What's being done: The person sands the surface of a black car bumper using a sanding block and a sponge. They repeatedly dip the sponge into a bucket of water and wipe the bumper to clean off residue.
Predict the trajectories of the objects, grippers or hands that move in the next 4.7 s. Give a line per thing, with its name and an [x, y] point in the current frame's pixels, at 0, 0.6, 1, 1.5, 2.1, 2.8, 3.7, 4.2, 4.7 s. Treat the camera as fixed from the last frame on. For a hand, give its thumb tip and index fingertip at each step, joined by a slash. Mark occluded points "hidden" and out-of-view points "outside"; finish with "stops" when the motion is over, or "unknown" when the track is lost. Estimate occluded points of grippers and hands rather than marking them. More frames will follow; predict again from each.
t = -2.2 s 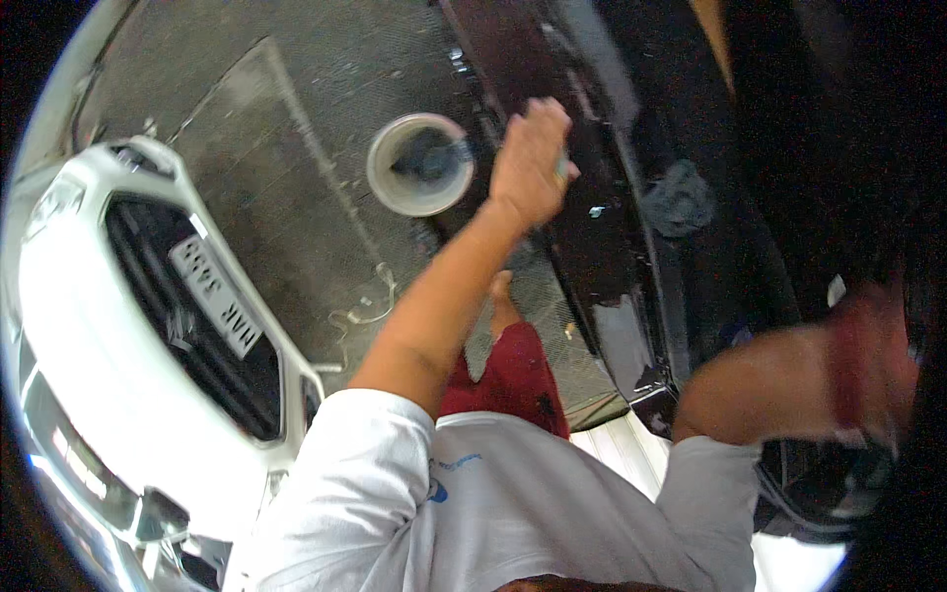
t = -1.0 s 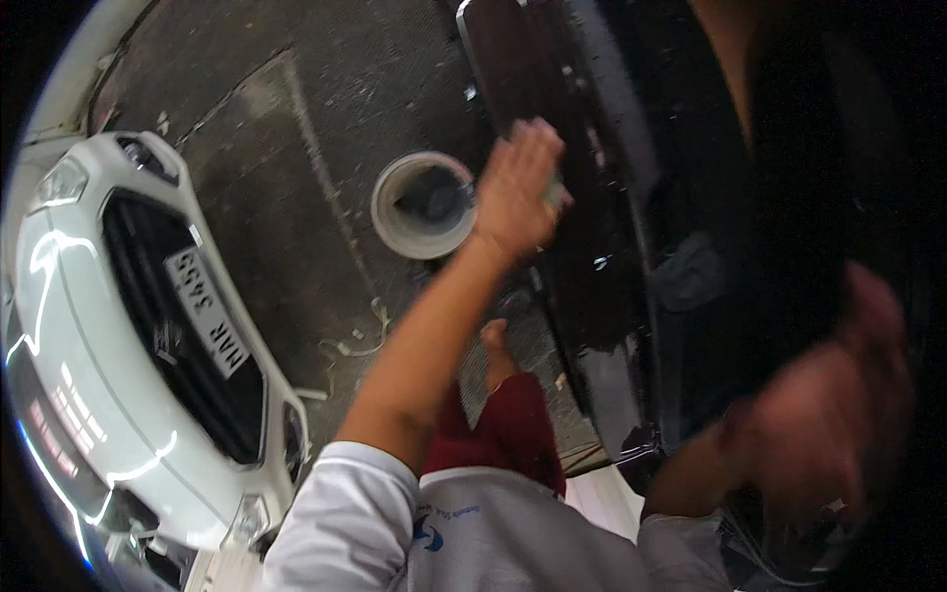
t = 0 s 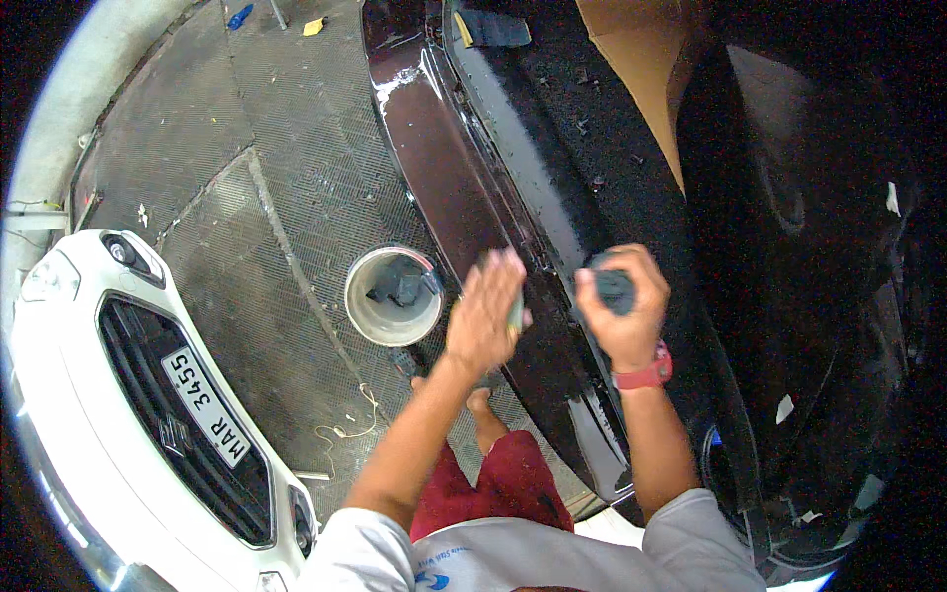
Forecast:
yellow sanding block wrapped in gray-green sandpaper: [513, 309] [452, 162] [469, 219] [435, 183] [408, 99] [487, 375] [415, 405] [407, 395] hidden
dark gray sponge cloth: [611, 286] [489, 145] [504, 157] [507, 172] [522, 173] [484, 138] [428, 297] [434, 310] [401, 331]
left hand: [526, 309]/[514, 259] [468, 173]/[444, 133] [481, 215]/[465, 166] [449, 176]/[430, 131] [426, 109]/[403, 75] [505, 406]/[502, 371] [410, 408]/[421, 404] [398, 390]/[400, 376] [366, 301]/[383, 299]
right hand: [577, 271]/[598, 268] [488, 153]/[478, 102] [498, 157]/[473, 109] [502, 162]/[479, 110] [507, 158]/[486, 105] [443, 179]/[423, 138] [410, 320]/[410, 295] [408, 286]/[407, 291] [414, 317]/[386, 307]

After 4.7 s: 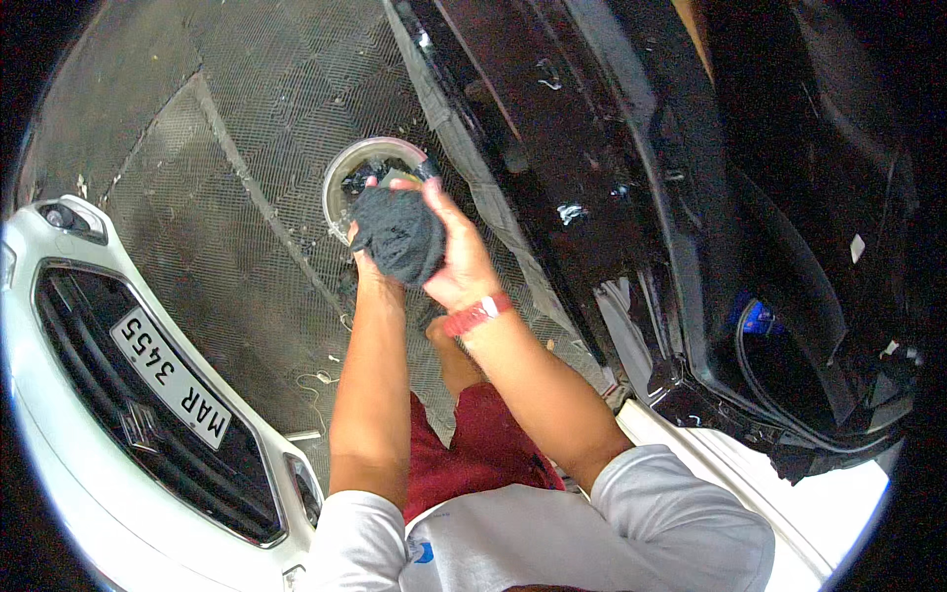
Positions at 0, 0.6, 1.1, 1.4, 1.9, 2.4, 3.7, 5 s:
dark gray sponge cloth: [397, 232] [632, 171] [527, 108] [551, 28] outside [534, 15] stops
left hand: [359, 190]/[384, 182] [601, 272]/[597, 229] [571, 190]/[559, 144] [516, 35]/outside outside outside outside outside
right hand: [446, 184]/[399, 180] [659, 152]/[626, 131] [522, 133]/[536, 76] [541, 45]/[555, 3] [526, 24]/outside [527, 42]/outside stops

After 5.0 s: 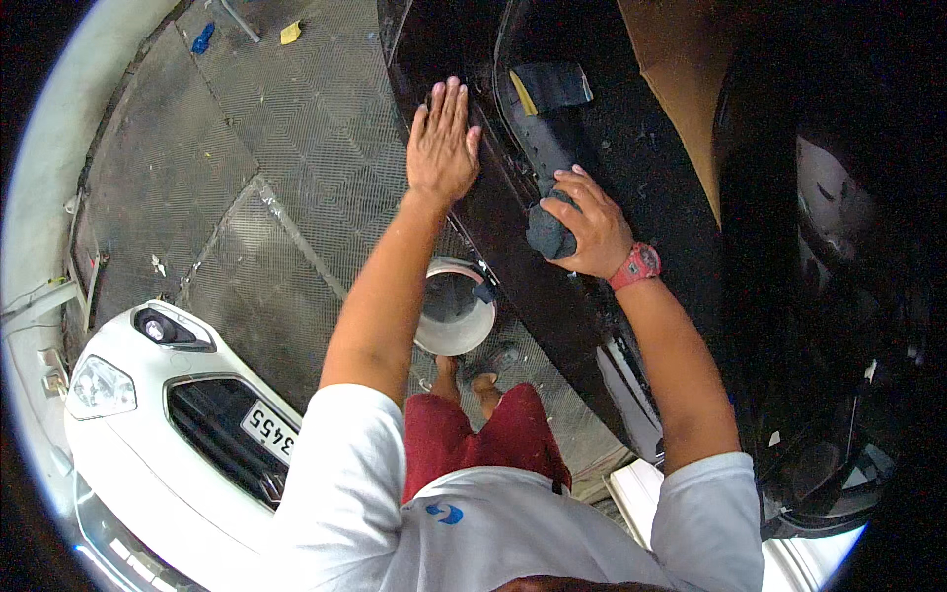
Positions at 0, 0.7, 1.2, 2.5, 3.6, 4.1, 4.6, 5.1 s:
yellow sanding block wrapped in gray-green sandpaper: hidden hidden [546, 285] hidden [412, 295] [399, 216] [480, 262] [542, 298]
dark gray sponge cloth: [552, 225] [551, 220] [547, 210] [537, 218] hidden [315, 140] [377, 168] [458, 135]
left hand: [479, 140]/[461, 98] [547, 306]/[539, 260] [578, 309]/[561, 273] [511, 254]/[501, 215] [413, 253]/[426, 270] [335, 75]/[362, 117] [382, 195]/[403, 175] [431, 142]/[490, 131]
right hand: [548, 251]/[543, 204] [549, 241]/[543, 195] [545, 222]/[533, 184] [539, 243]/[533, 198] [462, 318]/[454, 293] [395, 226]/[408, 226] [388, 175]/[401, 158] [533, 245]/[558, 272]

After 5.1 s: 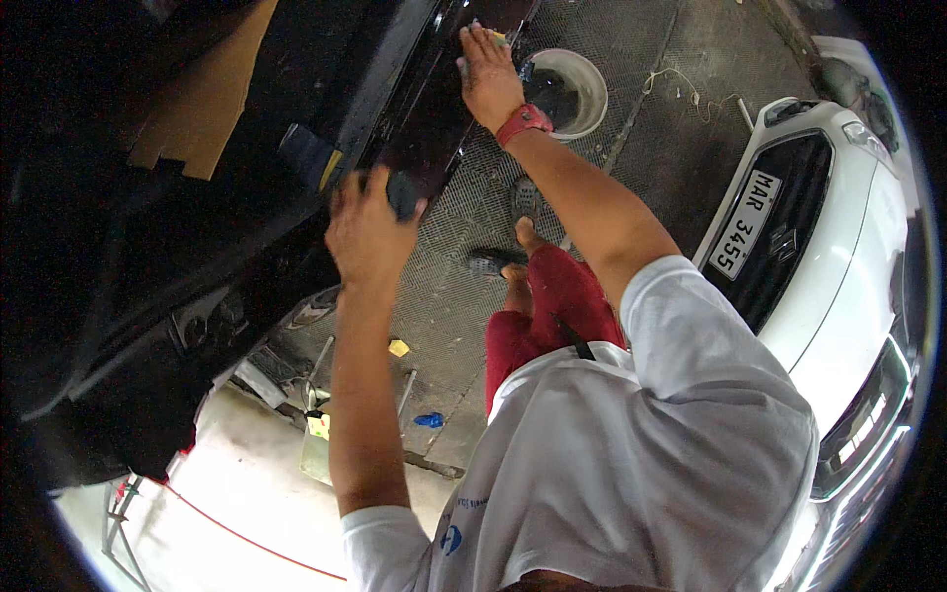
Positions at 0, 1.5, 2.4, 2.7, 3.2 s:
yellow sanding block wrapped in gray-green sandpaper: [493, 41] [354, 240] [337, 264] [342, 255] [412, 228]
dark gray sponge cloth: [397, 194] [287, 388] [324, 459] [343, 478] [326, 449]
left hand: [414, 209]/[378, 174] [272, 388]/[278, 356] [286, 468]/[319, 429] [320, 462]/[325, 440] [284, 458]/[317, 415]
right hand: [451, 75]/[460, 41] [344, 277]/[331, 256] [332, 278]/[327, 248] [347, 287]/[332, 252] [358, 306]/[345, 268]

